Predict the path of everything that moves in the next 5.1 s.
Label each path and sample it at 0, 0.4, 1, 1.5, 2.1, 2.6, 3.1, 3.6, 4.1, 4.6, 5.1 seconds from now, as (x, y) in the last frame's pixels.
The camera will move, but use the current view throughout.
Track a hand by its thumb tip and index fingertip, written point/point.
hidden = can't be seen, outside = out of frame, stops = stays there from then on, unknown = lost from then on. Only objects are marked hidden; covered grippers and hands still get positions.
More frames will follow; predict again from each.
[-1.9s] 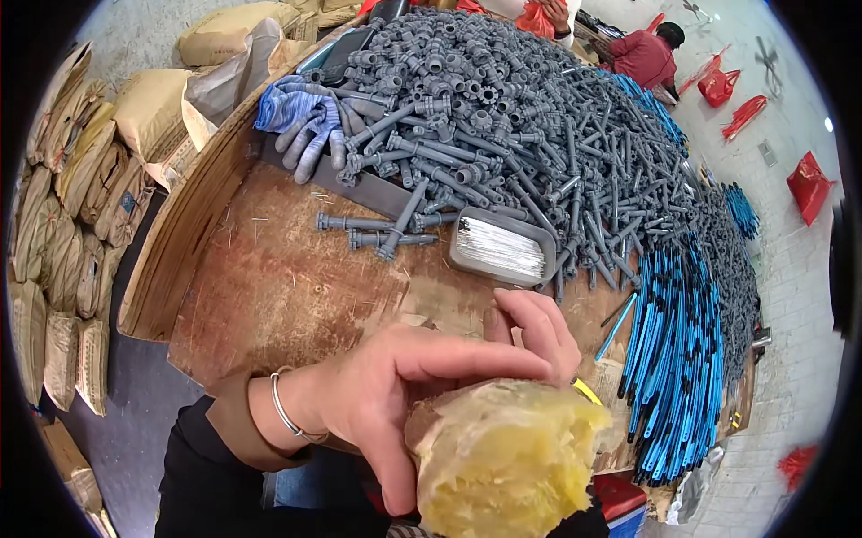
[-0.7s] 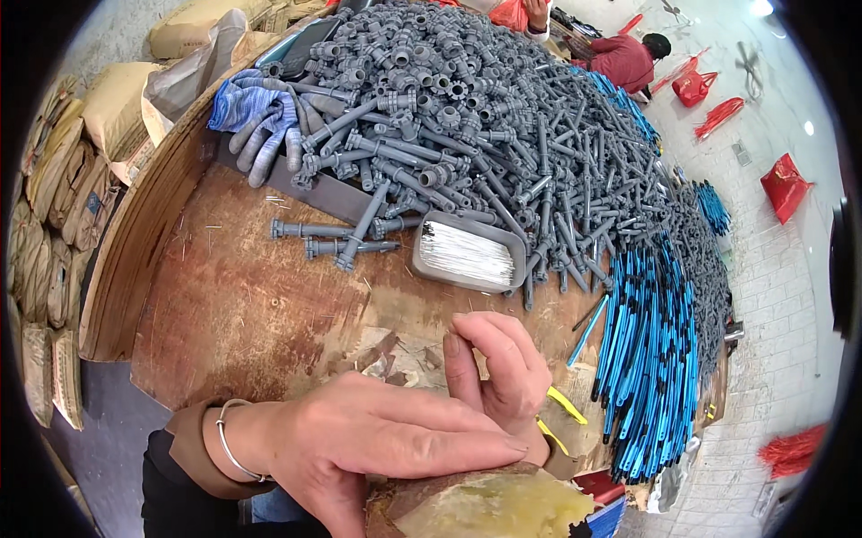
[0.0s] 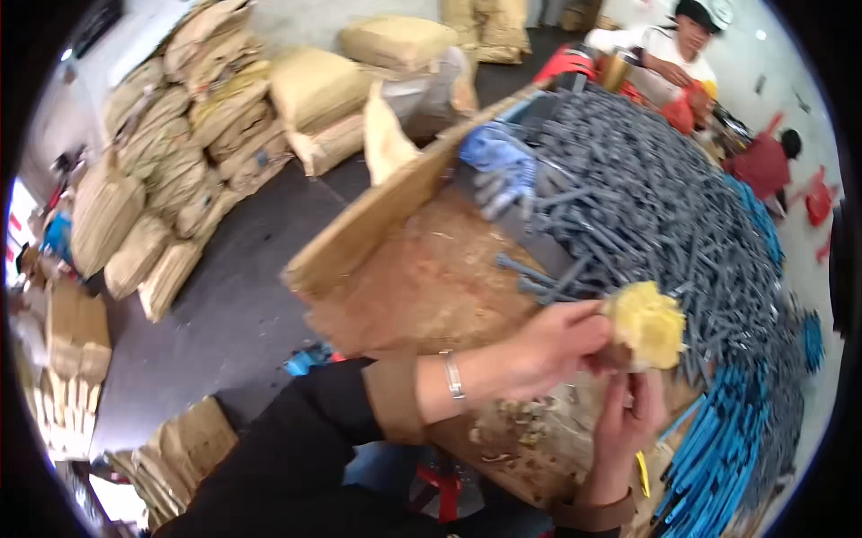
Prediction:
partly peeled yellow sweet potato: (638, 328) (633, 292) (641, 286) (630, 313) (622, 318) (624, 321) (627, 328) (626, 334) (609, 277) (609, 279) (622, 317)
scrap of brown sweet potato peel: hidden hidden hidden hidden hidden hidden hidden (619, 368) (639, 383) hidden hidden
left hand: (611, 320)/(634, 312) (631, 292)/(647, 273) (628, 328)/(642, 273) (609, 347)/(625, 301) (606, 360)/(618, 297) (594, 349)/(612, 283) (598, 356)/(616, 292) (608, 373)/(619, 332) (596, 311)/(609, 285) (590, 307)/(604, 282) (605, 351)/(617, 314)
right hand: (625, 376)/(631, 361) (639, 359)/(642, 349) (644, 368)/(651, 355) (626, 373)/(639, 361) (623, 371)/(619, 358) (632, 366)/(619, 353) (630, 365)/(620, 361) (621, 375)/(621, 371) (638, 389)/(632, 388) (560, 403)/(559, 400) (624, 369)/(623, 358)

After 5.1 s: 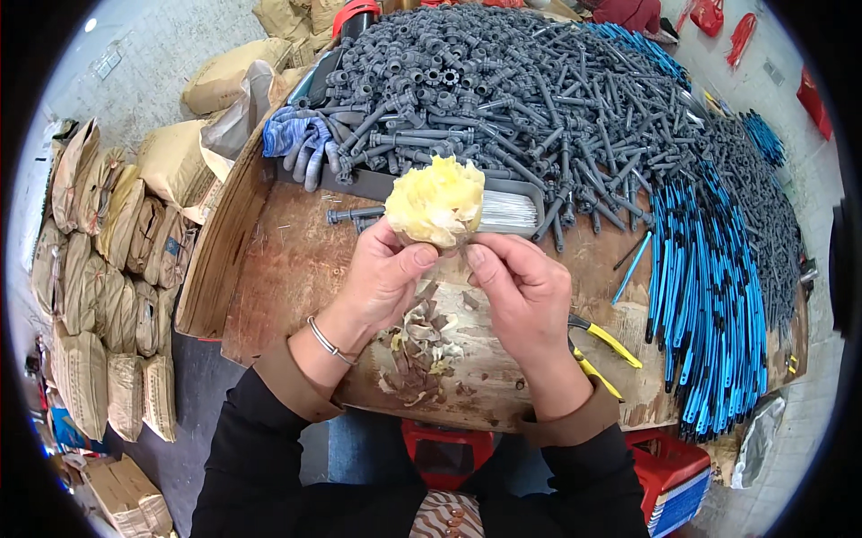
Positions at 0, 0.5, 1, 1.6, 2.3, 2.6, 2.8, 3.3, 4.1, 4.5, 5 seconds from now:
partly peeled yellow sweet potato: (435, 203) (443, 211) (445, 213) (442, 207) (379, 170) (402, 178) (394, 199) (426, 223) (435, 226) (442, 218) (370, 167)
left hand: (428, 247)/(438, 203) (458, 266)/(447, 213) (461, 267)/(445, 213) (439, 248)/(446, 213) (330, 204)/(392, 166) (372, 209)/(416, 168) (376, 238)/(424, 177) (449, 282)/(440, 204) (468, 282)/(439, 206) (444, 261)/(445, 205) (355, 213)/(372, 163)
right hand: (474, 253)/(470, 242) (483, 247)/(483, 235) (484, 246)/(484, 234) (493, 249)/(490, 244) (493, 253)/(491, 249) (443, 296)/(437, 284) (444, 284)/(439, 268) (469, 256)/(462, 241) (480, 250)/(467, 243) (478, 259)/(474, 253) (458, 280)/(451, 265)

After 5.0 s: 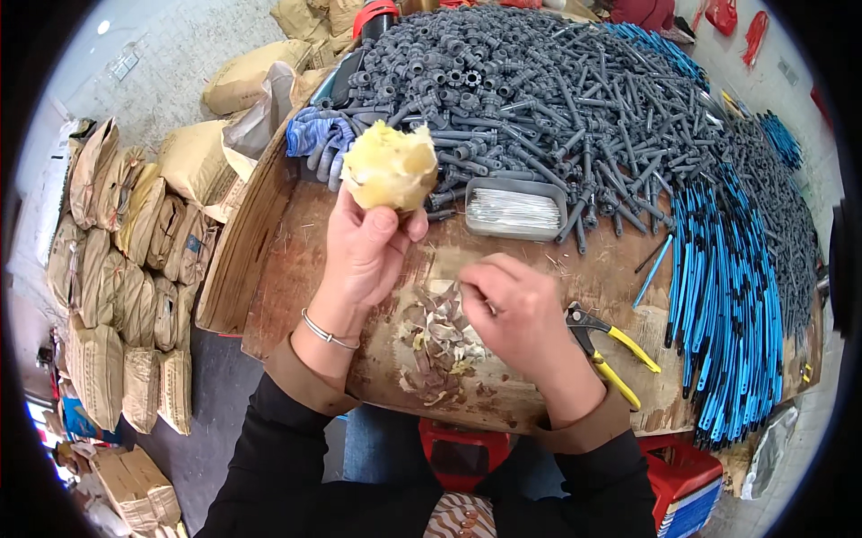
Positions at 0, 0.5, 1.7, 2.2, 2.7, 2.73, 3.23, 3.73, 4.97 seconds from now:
partly peeled yellow sweet potato: (391, 168) (451, 209) (416, 197) (480, 328) (474, 407) (474, 406) (447, 374) (452, 291) (466, 205)
left hand: (376, 213)/(393, 164) (449, 257)/(431, 188) (325, 208)/(438, 190) (431, 388)/(472, 252) (383, 479)/(511, 372) (388, 489)/(518, 372) (354, 469)/(471, 325) (382, 319)/(455, 229) (422, 217)/(435, 181)
right hand: (478, 280)/(472, 265) (496, 254)/(491, 237) (465, 301)/(451, 290) (486, 294)/(481, 273) (486, 296)/(473, 289) (486, 296)/(472, 289) (479, 299)/(467, 281) (478, 302)/(469, 279) (475, 271)/(487, 236)

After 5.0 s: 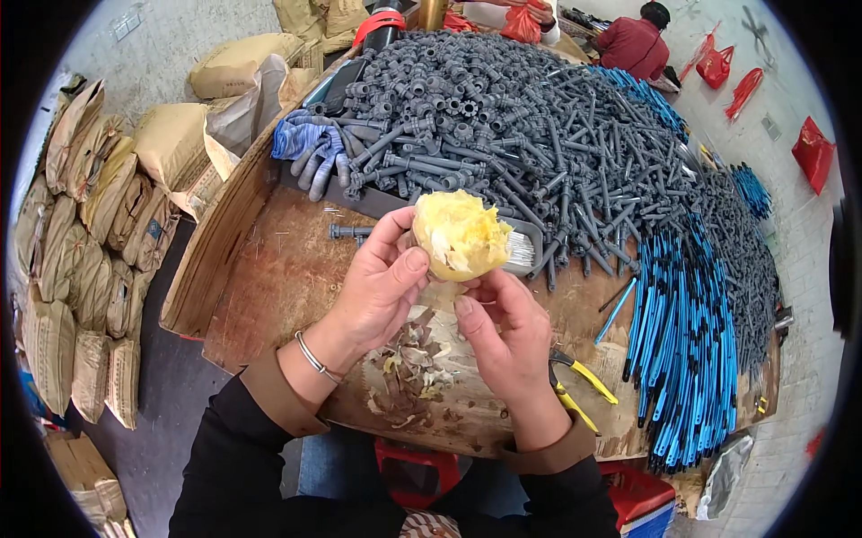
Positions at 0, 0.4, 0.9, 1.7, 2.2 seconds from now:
partly peeled yellow sweet potato: (461, 237) (469, 238) (434, 209) (447, 226) (439, 229)
left hand: (419, 244)/(430, 208) (433, 258)/(439, 215) (379, 214)/(429, 211) (390, 232)/(436, 211) (389, 256)/(417, 202)
right hand: (460, 301)/(473, 268) (466, 296)/(482, 257) (469, 298)/(486, 253) (460, 305)/(469, 263) (452, 306)/(462, 269)

